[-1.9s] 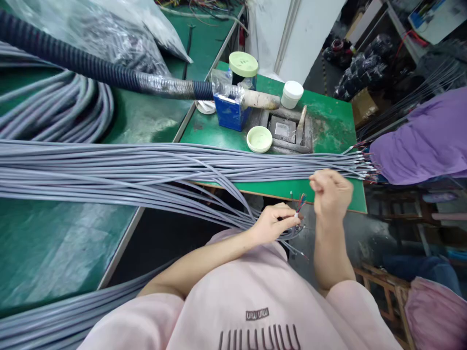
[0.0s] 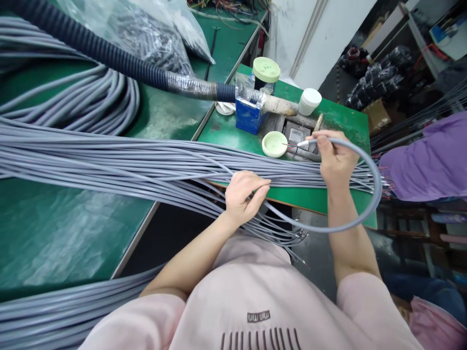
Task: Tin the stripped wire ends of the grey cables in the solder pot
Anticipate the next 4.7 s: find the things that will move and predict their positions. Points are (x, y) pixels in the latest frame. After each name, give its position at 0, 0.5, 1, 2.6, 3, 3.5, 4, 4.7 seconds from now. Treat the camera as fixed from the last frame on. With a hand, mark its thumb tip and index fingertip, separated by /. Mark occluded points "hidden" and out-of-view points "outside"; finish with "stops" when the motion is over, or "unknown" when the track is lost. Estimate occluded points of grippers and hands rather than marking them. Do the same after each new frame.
grey cable with stripped wire ends: (314, 141) (292, 127) (290, 138) (283, 124) (282, 124) (319, 114) (317, 114) hidden
left hand: (267, 189)/(271, 184) (258, 165)/(261, 159) (270, 156)/(267, 156) (220, 226)/(227, 216) (243, 165)/(246, 164) (244, 164)/(247, 162) (244, 164)/(247, 162) (292, 188)/(293, 200)
right hand: (321, 138)/(312, 135) (296, 115)/(290, 124) (295, 127)/(289, 135) (279, 120)/(279, 125) (274, 122)/(276, 128) (318, 104)/(315, 114) (313, 111)/(312, 119) unknown

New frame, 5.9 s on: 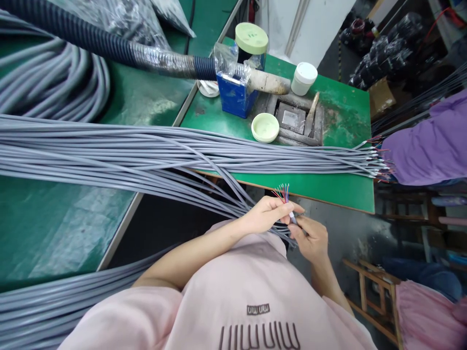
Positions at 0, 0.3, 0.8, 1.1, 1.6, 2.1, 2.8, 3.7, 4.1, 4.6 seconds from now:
grey cable with stripped wire ends: (294, 220) (291, 219) (291, 217) (291, 218) (289, 218) (287, 216) (286, 215) (336, 230) (283, 232) hidden
left hand: (296, 206)/(287, 225) (293, 204)/(284, 221) (289, 196)/(283, 196) (290, 197)/(282, 199) (287, 196)/(278, 199) (285, 195)/(273, 199) (282, 192)/(272, 198) (281, 190)/(282, 186) (272, 164)/(273, 162) (276, 188)/(277, 186)
right hand: (290, 225)/(284, 226) (289, 224)/(284, 225) (287, 224)/(283, 221) (287, 224)/(283, 221) (286, 223)/(281, 221) (285, 222)/(279, 221) (284, 221)/(278, 220) (328, 232)/(322, 236) (283, 228)/(278, 232) (400, 175)/(389, 173)

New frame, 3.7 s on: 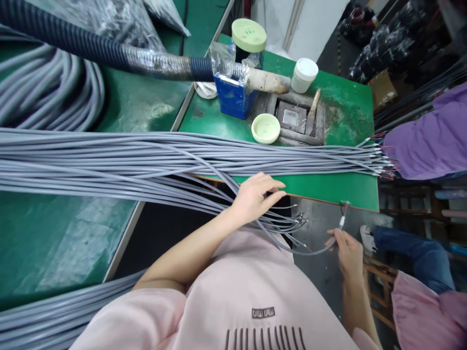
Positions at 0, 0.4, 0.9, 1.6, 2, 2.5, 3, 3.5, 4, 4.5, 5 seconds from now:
grey cable with stripped wire ends: (340, 229) (287, 233) hidden hidden hidden hidden hidden hidden hidden hidden hidden
grey cable with stripped wire ends: hidden hidden (365, 180) (311, 222) (309, 221) (314, 221) (313, 221) (314, 210) (331, 184) (311, 162) (321, 143)
left hand: (285, 194)/(285, 189) (274, 166)/(275, 163) (279, 191)/(280, 189) (312, 207)/(306, 206) (308, 196)/(298, 197) (306, 204)/(299, 205) (311, 213)/(306, 215) (301, 203)/(295, 203) (265, 176)/(266, 174) stops
right hand: (333, 232)/(326, 236) (287, 230)/(282, 234) (407, 175)/(395, 172) (309, 229)/(299, 222) (306, 229)/(297, 222) (309, 223)/(301, 213) (315, 217)/(307, 210) (311, 203)/(304, 207) (309, 130)/(311, 144) (268, 126)/(272, 128) (287, 112)/(291, 120)

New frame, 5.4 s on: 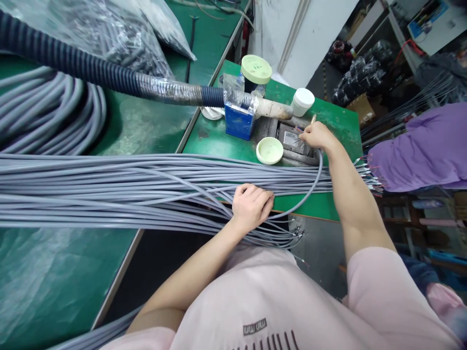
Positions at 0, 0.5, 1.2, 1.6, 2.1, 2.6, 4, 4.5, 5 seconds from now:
grey cable with stripped wire ends: (321, 160) (317, 158) (312, 177) (317, 165) (317, 158) (323, 162) (356, 215) (361, 184) (349, 225)
left hand: (271, 197)/(273, 197) (271, 198)/(273, 196) (270, 198)/(273, 197) (271, 198)/(273, 197) (270, 198)/(273, 196) (272, 197)/(274, 195) (347, 195)/(340, 200) (352, 165)/(345, 174) (347, 205)/(334, 205)
right hand: (302, 137)/(304, 142) (299, 138)/(301, 141) (273, 147)/(277, 153) (285, 138)/(288, 145) (300, 139)/(301, 142) (305, 137)/(306, 144) unknown

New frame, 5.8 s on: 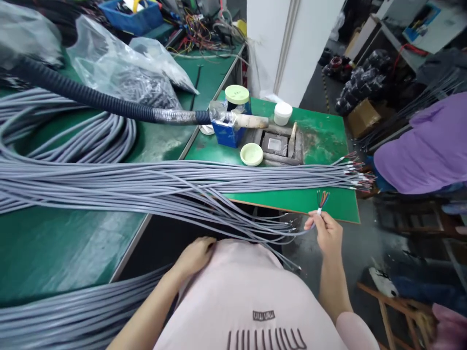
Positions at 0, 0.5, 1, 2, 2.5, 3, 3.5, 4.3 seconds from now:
grey cable with stripped wire ends: (315, 220) (316, 216) (303, 229) (279, 223) (278, 231) (267, 229) (267, 231) (265, 228)
right hand: (316, 215)/(310, 215) (316, 214)/(311, 214) (304, 228)/(296, 232) (285, 203)/(284, 208) (282, 213)/(283, 214) (273, 198)/(272, 206) (269, 211)/(266, 210) (282, 197)/(283, 200)

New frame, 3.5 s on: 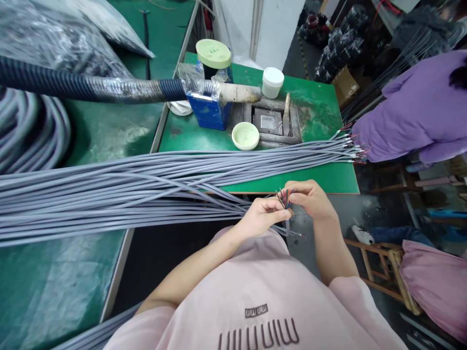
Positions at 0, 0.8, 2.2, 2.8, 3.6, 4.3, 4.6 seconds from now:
grey cable with stripped wire ends: (287, 220) (282, 217) (271, 211) (274, 211) (256, 212) (257, 212) (260, 214)
left hand: (292, 214)/(286, 218) (286, 211)/(282, 216) (268, 189)/(268, 197) (275, 197)/(272, 202) (264, 185)/(258, 194) (267, 189)/(261, 195) (271, 193)/(264, 201)
right hand: (287, 199)/(282, 198) (297, 181)/(297, 184) (282, 185)/(283, 186) (276, 182)/(277, 181) (286, 185)/(285, 186) (290, 188)/(288, 193) (276, 199)/(276, 196)

